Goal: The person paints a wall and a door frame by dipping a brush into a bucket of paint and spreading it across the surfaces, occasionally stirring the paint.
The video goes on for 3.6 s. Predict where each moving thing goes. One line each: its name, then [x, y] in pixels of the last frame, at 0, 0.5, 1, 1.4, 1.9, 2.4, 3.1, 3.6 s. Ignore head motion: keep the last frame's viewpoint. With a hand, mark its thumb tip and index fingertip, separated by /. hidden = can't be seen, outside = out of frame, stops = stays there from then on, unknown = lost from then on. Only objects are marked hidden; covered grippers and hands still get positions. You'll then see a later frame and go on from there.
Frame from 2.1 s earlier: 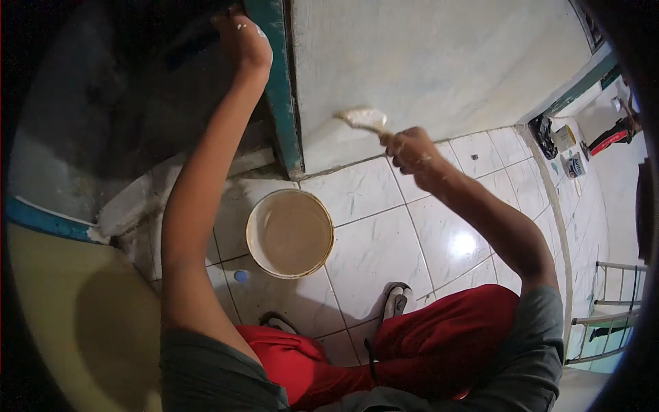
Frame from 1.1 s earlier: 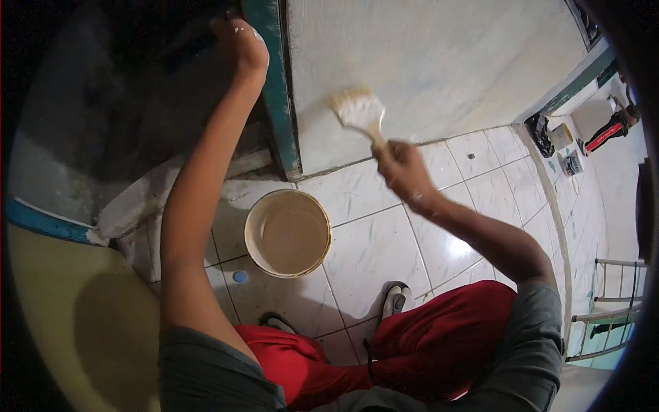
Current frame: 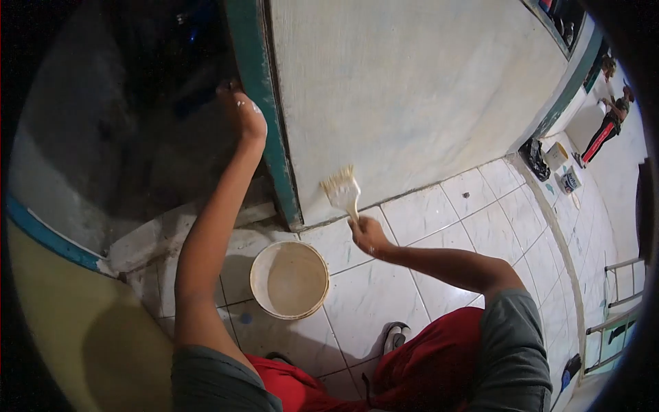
wide paint brush: [344, 194] [381, 78] [358, 216] [419, 81] [372, 190] [383, 123] [352, 207] [378, 181]
left hand: [232, 82]/[237, 80] [233, 84]/[238, 80] [233, 81]/[238, 80] [234, 87]/[238, 84] [228, 89]/[240, 80] [235, 87]/[249, 88] [233, 95]/[244, 86] [225, 87]/[245, 73]
right hand: [350, 222]/[357, 231] [394, 115]/[400, 148] [360, 222]/[367, 236] [421, 125]/[423, 156] [379, 209]/[383, 222] [391, 160]/[397, 187] [357, 217]/[360, 231] [381, 204]/[383, 218]

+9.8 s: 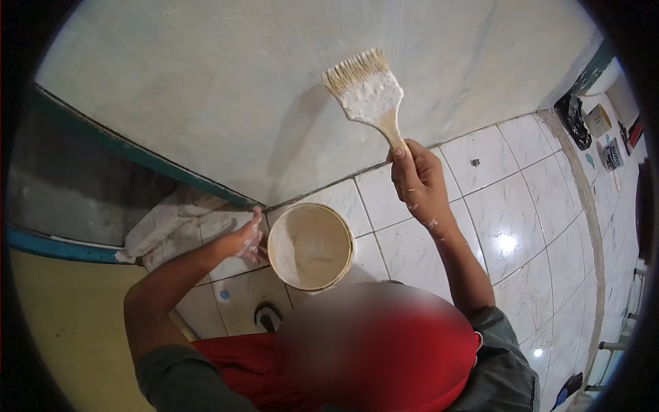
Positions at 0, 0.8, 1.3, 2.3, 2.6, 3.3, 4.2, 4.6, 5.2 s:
wide paint brush: [372, 101] [320, 54] [350, 156] [351, 158] [351, 150] [348, 162] [303, 78] [341, 147] [351, 139]
round white paint bucket: [311, 247] [317, 262] stops
left hand: [257, 205]/[270, 232] [359, 186]/[347, 217] [368, 209]/[347, 214] [334, 211]/[320, 224] [307, 221]/[304, 222] [311, 221]/[323, 211] [284, 219]/[286, 217] [302, 233]/[299, 236] [238, 230]/[243, 227]
right hand: [395, 152]/[388, 168] [360, 104]/[363, 141] [364, 177]/[371, 200] [386, 178]/[382, 166] [383, 170]/[380, 158] [383, 181]/[380, 172] [357, 133]/[352, 112] [381, 166]/[373, 150] [394, 167]/[382, 150]

